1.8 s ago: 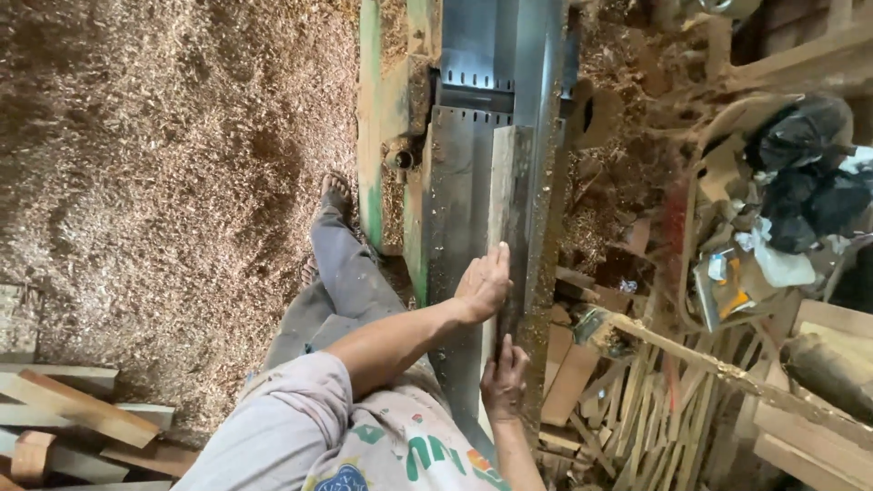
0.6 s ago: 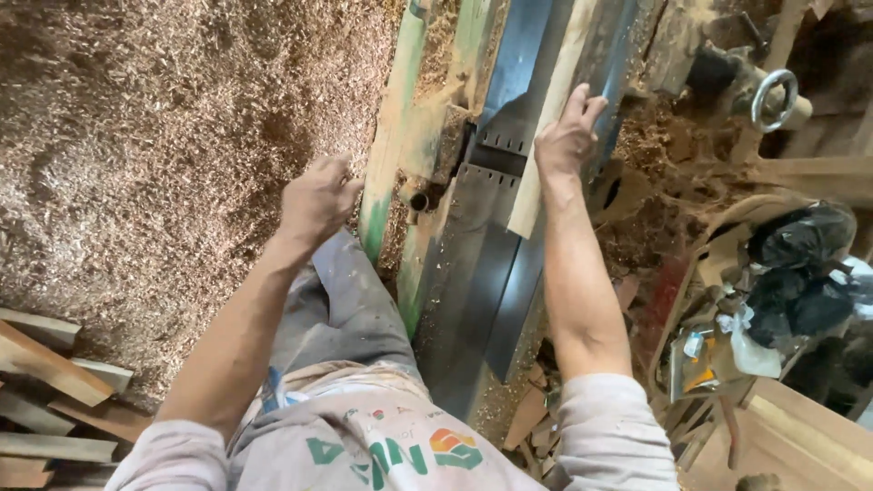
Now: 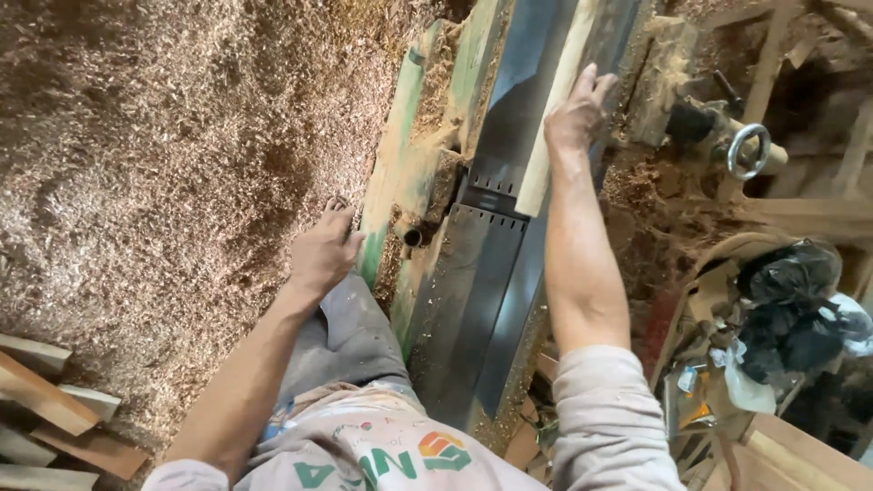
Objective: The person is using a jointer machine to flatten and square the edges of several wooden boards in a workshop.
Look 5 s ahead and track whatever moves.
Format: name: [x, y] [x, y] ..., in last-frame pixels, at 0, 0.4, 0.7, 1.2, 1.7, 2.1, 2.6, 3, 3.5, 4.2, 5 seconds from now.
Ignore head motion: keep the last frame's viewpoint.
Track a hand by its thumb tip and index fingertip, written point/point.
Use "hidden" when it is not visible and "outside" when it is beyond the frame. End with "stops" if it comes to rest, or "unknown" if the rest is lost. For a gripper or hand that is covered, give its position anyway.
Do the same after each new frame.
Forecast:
narrow pale wooden board: [573, 75] [528, 250] [491, 370] [499, 344] [521, 262] [535, 182] [573, 32] outside [409, 33] [102, 387] outside
left hand: [366, 232]/[358, 212] [514, 287]/[509, 248] [498, 389]/[494, 351] [505, 362]/[502, 325] [525, 275]/[521, 239] [509, 175]/[501, 141] [214, 162]/[205, 175] [236, 305]/[220, 308] [242, 166]/[243, 164] outside/[28, 374] outside
right hand: [574, 104]/[594, 68] [498, 332]/[518, 310] [463, 455]/[483, 434] [470, 431]/[487, 412] [487, 354]/[508, 334] [517, 251]/[537, 226] [575, 73]/[593, 34] outside [429, 136]/[432, 133] [219, 363]/[244, 389] [206, 324]/[214, 338]

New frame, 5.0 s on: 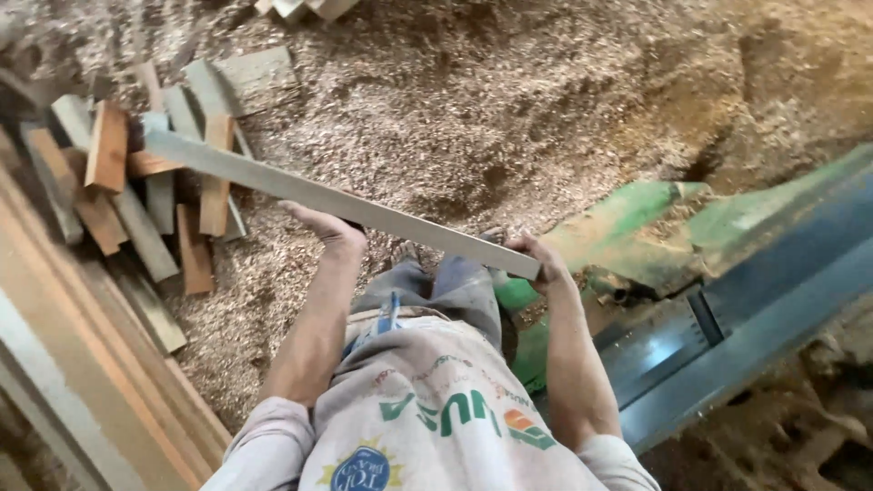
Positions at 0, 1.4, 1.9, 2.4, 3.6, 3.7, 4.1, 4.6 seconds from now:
wide grey-brown wooden board: [120, 195] [120, 195] [120, 195] [120, 195] [120, 195] [120, 195] [109, 182] [72, 157]
left hand: [282, 202]/[319, 184] [235, 179]/[242, 193] outside [188, 150]/[201, 174] [140, 250]/[134, 265] [143, 245]/[125, 261] [153, 229]/[128, 247] [43, 170]/[76, 168]

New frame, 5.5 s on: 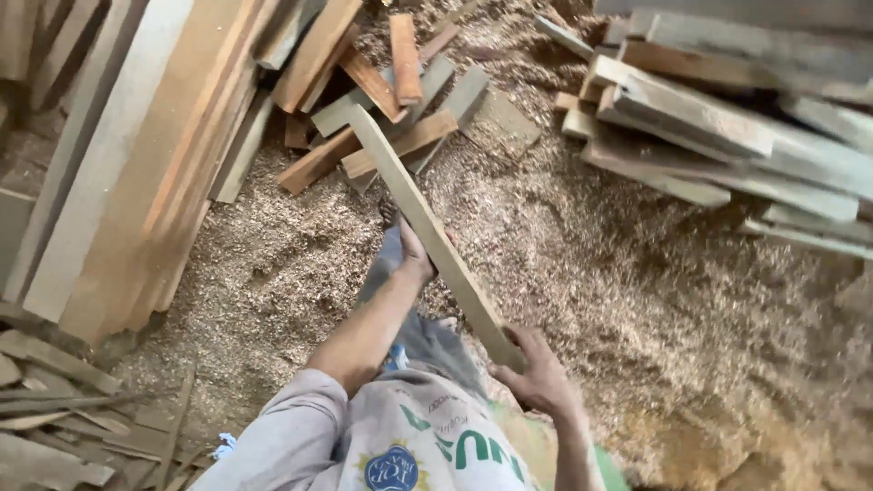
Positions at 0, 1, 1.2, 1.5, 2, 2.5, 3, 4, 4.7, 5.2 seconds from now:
wide grey-brown wooden board: [434, 239] [489, 415] [476, 429] outside outside outside outside outside outside outside
left hand: [410, 204]/[430, 220] [523, 420]/[499, 394] [510, 456]/[492, 431] outside [458, 458]/[450, 440] [420, 407]/[412, 393] [405, 403]/[397, 389] outside outside [477, 433]/[480, 410]
right hand: [494, 372]/[503, 325] outside outside outside outside outside outside outside outside outside

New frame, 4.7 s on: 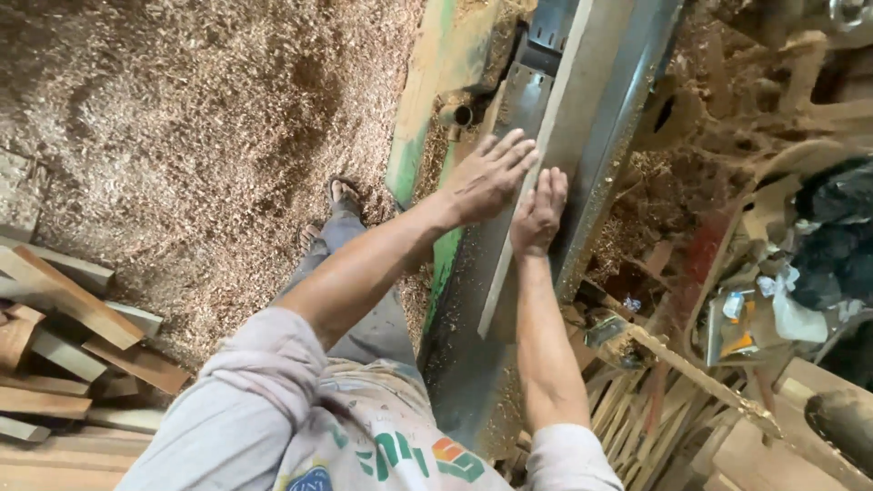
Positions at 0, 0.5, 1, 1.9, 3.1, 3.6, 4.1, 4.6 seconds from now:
wide grey-brown wooden board: [557, 150] [575, 72] outside [601, 33] [548, 226] [570, 161] [589, 96] [603, 21]
left hand: [511, 192]/[529, 155] [255, 271]/[236, 262] [338, 134]/[318, 134] [380, 127]/[363, 107] [536, 232]/[552, 207] [559, 170]/[572, 147] [568, 97]/[574, 56] [347, 118]/[328, 94]
right hand: [534, 190]/[544, 168] [571, 70]/[585, 43] outside [578, 66]/[593, 39] [518, 276]/[534, 259] [536, 220]/[551, 202] [551, 157]/[568, 139] [577, 57]/[595, 34]

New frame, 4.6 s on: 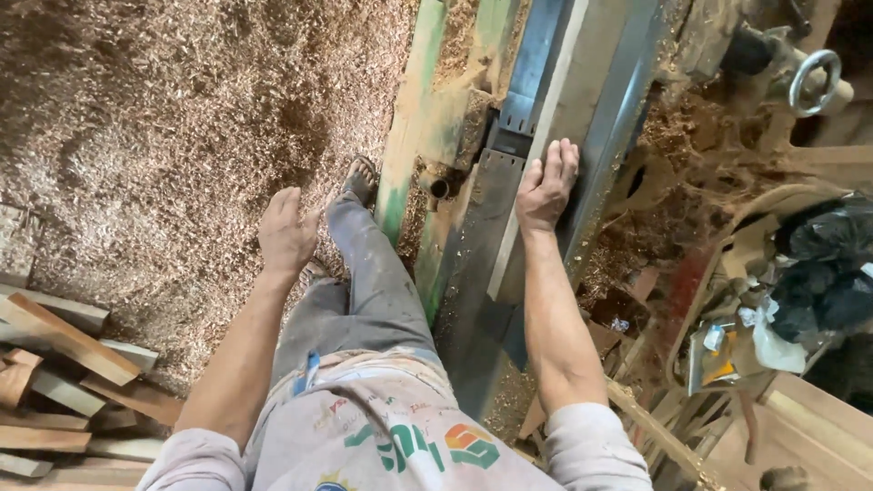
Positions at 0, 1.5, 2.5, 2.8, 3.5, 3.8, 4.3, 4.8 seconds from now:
wide grey-brown wooden board: [561, 130] [295, 83] [30, 455] [73, 445] [154, 328] [179, 297] [149, 336] [229, 318]
left hand: [321, 212]/[302, 191] [199, 88]/[260, 89] outside outside/[9, 431] [109, 309]/[122, 290] [149, 279]/[157, 263] [76, 327]/[152, 286] [149, 299]/[232, 282]
right hand: [537, 160]/[553, 141] [340, 92]/[298, 124] [267, 339]/[258, 328] [262, 396]/[258, 374] [259, 366]/[271, 400] [286, 347]/[289, 386] [285, 397]/[286, 349] [307, 405]/[312, 357]

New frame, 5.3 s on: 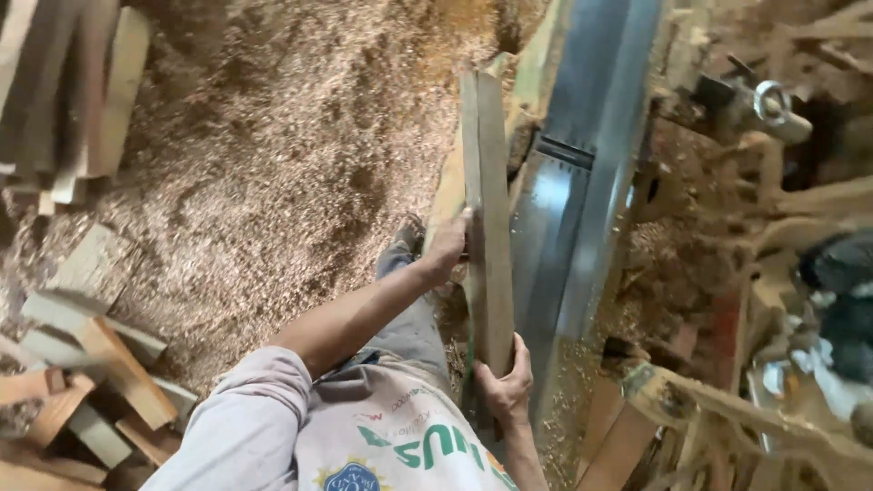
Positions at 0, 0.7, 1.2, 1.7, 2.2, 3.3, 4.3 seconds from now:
wide grey-brown wooden board: [490, 225] [549, 317] [552, 308] [560, 288] [563, 261] [578, 166] [589, 74]
left hand: [466, 213]/[474, 230] [553, 310]/[537, 294] [556, 310]/[539, 286] [568, 297]/[551, 263] [570, 277]/[551, 243] [341, 309]/[325, 314] [372, 235]/[355, 243]
right hand: [478, 364]/[514, 334] [507, 403]/[552, 402] [521, 387]/[539, 375] [529, 368]/[543, 353] [532, 342]/[549, 325] [552, 240]/[564, 227] [573, 113]/[585, 99]

